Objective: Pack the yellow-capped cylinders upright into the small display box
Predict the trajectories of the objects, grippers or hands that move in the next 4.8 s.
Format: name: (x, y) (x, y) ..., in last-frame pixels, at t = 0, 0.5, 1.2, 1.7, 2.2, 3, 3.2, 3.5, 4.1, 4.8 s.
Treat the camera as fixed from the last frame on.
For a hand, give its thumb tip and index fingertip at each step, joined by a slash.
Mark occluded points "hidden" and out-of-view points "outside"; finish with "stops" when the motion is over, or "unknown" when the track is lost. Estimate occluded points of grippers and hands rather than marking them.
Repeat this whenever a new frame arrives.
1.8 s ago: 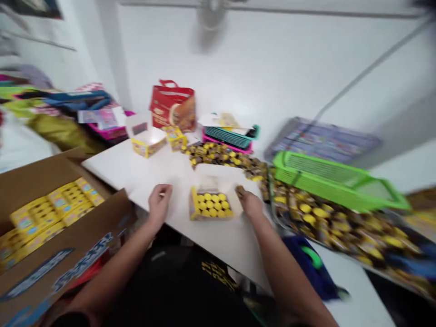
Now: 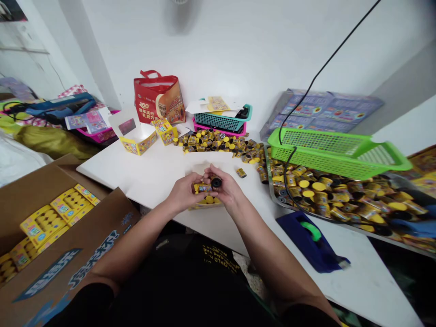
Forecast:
handful of yellow-capped cylinders: (208, 186) (200, 180) (190, 178) hidden hidden hidden hidden hidden hidden hidden
yellow-capped cylinder: (241, 173) (241, 173) (241, 173) (241, 173) (246, 165) (199, 178) (198, 179) hidden hidden hidden
left hand: (207, 194)/(206, 182) (198, 187)/(188, 181) (196, 182)/(188, 177) (197, 199)/(195, 200) (189, 172)/(184, 172) (181, 164)/(198, 176) (182, 164)/(199, 177) (189, 161)/(193, 172) (204, 164)/(199, 153) unknown
right hand: (208, 164)/(206, 171) (209, 176)/(207, 175) (201, 189)/(199, 182) (245, 171)/(249, 170) (235, 168)/(242, 163) (197, 184)/(200, 180) (198, 184)/(199, 181) (205, 180)/(205, 179) (216, 157)/(218, 152) (228, 159)/(232, 161)

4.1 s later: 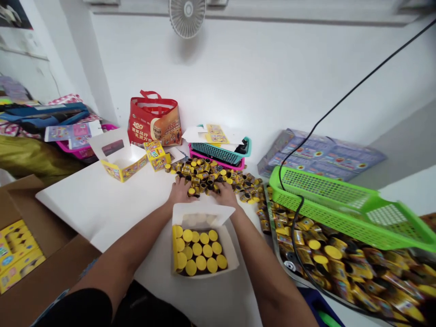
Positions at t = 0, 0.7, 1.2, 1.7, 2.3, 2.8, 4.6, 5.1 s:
handful of yellow-capped cylinders: hidden hidden (249, 253) (206, 243) (206, 245) (214, 246) hidden hidden
right hand: (211, 192)/(213, 185) (224, 200)/(228, 203) (264, 230)/(250, 231) (215, 217)/(207, 221) (213, 227)/(212, 230) (212, 235)/(217, 236) (254, 206)/(251, 208) (240, 195)/(244, 193)

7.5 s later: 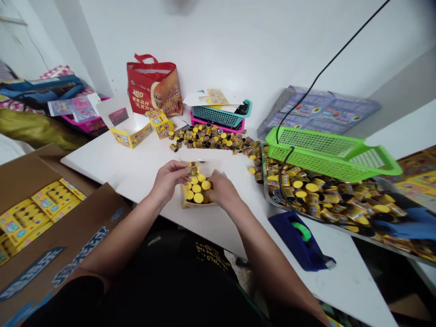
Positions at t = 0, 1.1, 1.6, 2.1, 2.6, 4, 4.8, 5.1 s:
handful of yellow-capped cylinders: hidden hidden hidden hidden (160, 175) (175, 186) (202, 181) (183, 178)
left hand: (192, 170)/(185, 167) (187, 167)/(182, 158) unknown
right hand: (207, 192)/(206, 187) (229, 169)/(231, 174) unknown

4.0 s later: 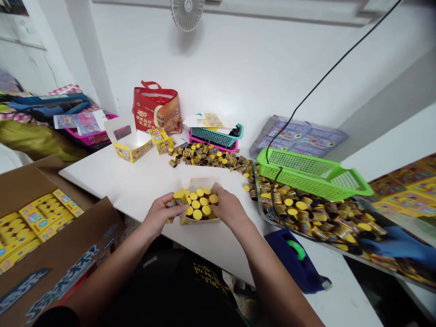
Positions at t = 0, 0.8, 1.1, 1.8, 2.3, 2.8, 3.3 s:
handful of yellow-capped cylinders: (176, 201) (202, 197) (185, 194) (202, 203) (186, 202) (193, 203) hidden
left hand: (188, 206)/(185, 202) (206, 208)/(203, 207) (202, 192)/(192, 196) (209, 186)/(201, 199) (191, 187)/(191, 191) (197, 188)/(193, 192) (185, 193)/(185, 193)
right hand: (215, 205)/(213, 195) (205, 203)/(204, 196) (219, 211)/(217, 206) (206, 211)/(201, 200) (220, 202)/(215, 190) (202, 205)/(202, 192) (225, 207)/(226, 203)

